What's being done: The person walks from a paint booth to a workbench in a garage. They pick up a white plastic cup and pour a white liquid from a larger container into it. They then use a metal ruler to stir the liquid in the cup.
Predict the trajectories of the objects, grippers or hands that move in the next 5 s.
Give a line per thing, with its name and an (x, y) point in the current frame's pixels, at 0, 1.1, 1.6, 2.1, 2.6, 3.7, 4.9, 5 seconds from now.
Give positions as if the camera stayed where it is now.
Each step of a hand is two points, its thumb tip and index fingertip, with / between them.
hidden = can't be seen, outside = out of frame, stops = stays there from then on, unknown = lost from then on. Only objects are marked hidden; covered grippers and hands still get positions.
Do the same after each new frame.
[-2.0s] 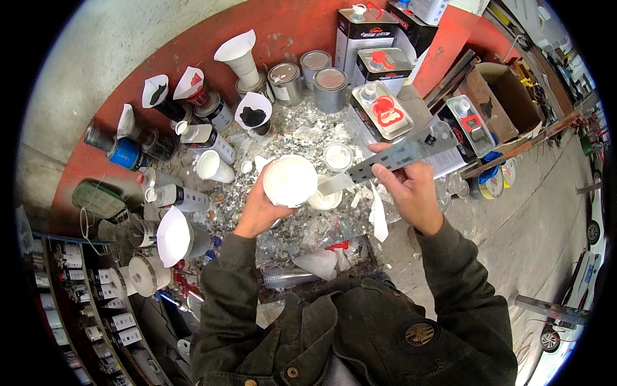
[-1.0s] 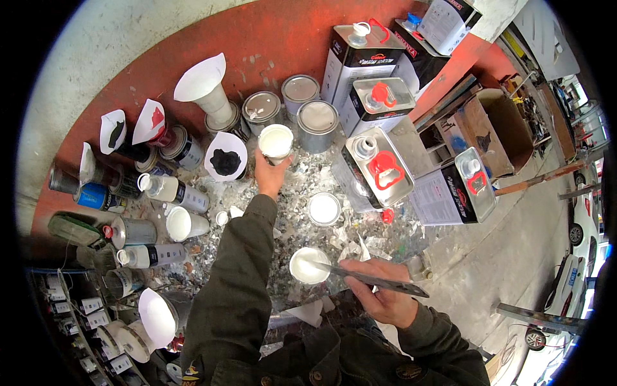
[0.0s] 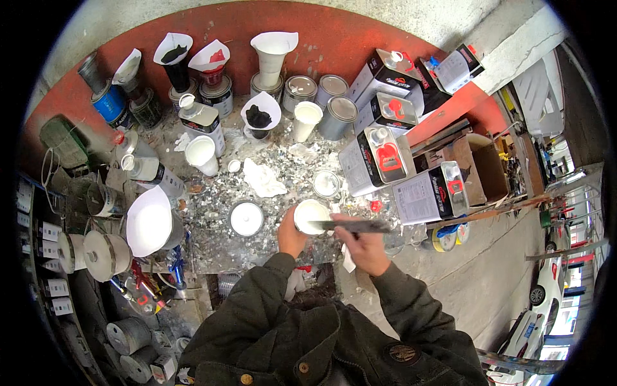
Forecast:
white plastic cup: (306, 120) (306, 120) (306, 120) (306, 120) (306, 120) (304, 130) (300, 196) (300, 195)
white plastic cup: (311, 217) (326, 233) (321, 228) (313, 205) stops
metal ruler: (351, 226) (377, 228) (393, 222) (363, 197) (361, 201) (347, 201) (354, 186) (352, 185)
left hand: (310, 228)/(300, 207) (331, 247)/(318, 215) (327, 247)/(312, 212) (321, 218)/(303, 193) (294, 221)/(283, 194) (309, 148)/(293, 123) (283, 216)/(300, 178) (282, 216)/(300, 178)
right hand: (341, 230)/(336, 218) (360, 238)/(356, 223) (367, 234)/(364, 218) (351, 204)/(348, 190) (347, 206)/(344, 191) (334, 205)/(330, 190) (345, 198)/(345, 182) (344, 198)/(344, 182)

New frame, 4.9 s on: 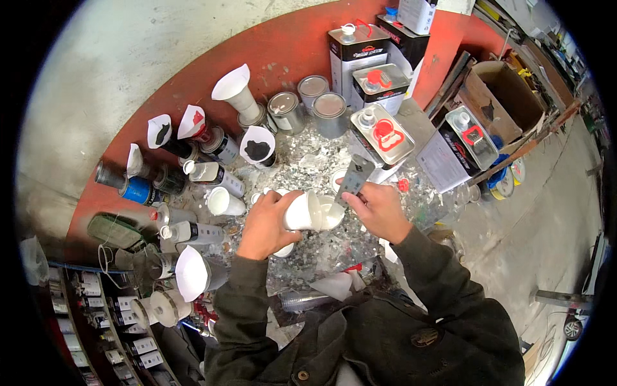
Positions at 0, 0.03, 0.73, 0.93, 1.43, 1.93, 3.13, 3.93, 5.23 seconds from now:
white plastic cup: (302, 212) (301, 212) (306, 209) (307, 209) (305, 209) (301, 208) (282, 168) (295, 133) (295, 133)
white plastic cup: (331, 213) (331, 213) (331, 213) (331, 213) (331, 213) (331, 213) (331, 213) (331, 213) (335, 233)
metal ruler: (352, 182) (350, 182) (346, 182) (346, 182) (344, 181) (345, 180) (368, 191) (367, 209) (342, 239)
left hand: (297, 234)/(299, 195) (296, 234)/(299, 195) (294, 231)/(302, 191) (294, 230)/(302, 191) (293, 230)/(302, 190) (287, 228)/(296, 190) (297, 185)/(273, 164) (300, 182)/(291, 162) (345, 252)/(321, 227)
right hand: (347, 198)/(341, 182) (346, 198)/(340, 182) (344, 198)/(351, 191) (344, 199)/(350, 190) (343, 199)/(348, 186) (343, 198)/(350, 186) (355, 204)/(348, 190) (356, 212)/(340, 197) (333, 252)/(323, 238)

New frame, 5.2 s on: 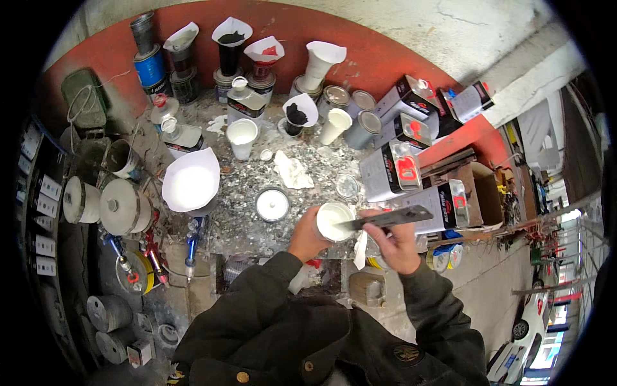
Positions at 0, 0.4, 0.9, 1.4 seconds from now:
white plastic cup: (334, 222) (327, 234) (339, 239) (346, 221)
metal ruler: (384, 219) (390, 233) (392, 216) (418, 187)
left hand: (337, 241)/(327, 210) (328, 251)/(320, 220) (341, 259)/(346, 224) (349, 241)/(341, 208)
right hand: (369, 227)/(367, 212) (373, 242)/(372, 226) (384, 234)/(384, 224) (399, 205)/(405, 200)

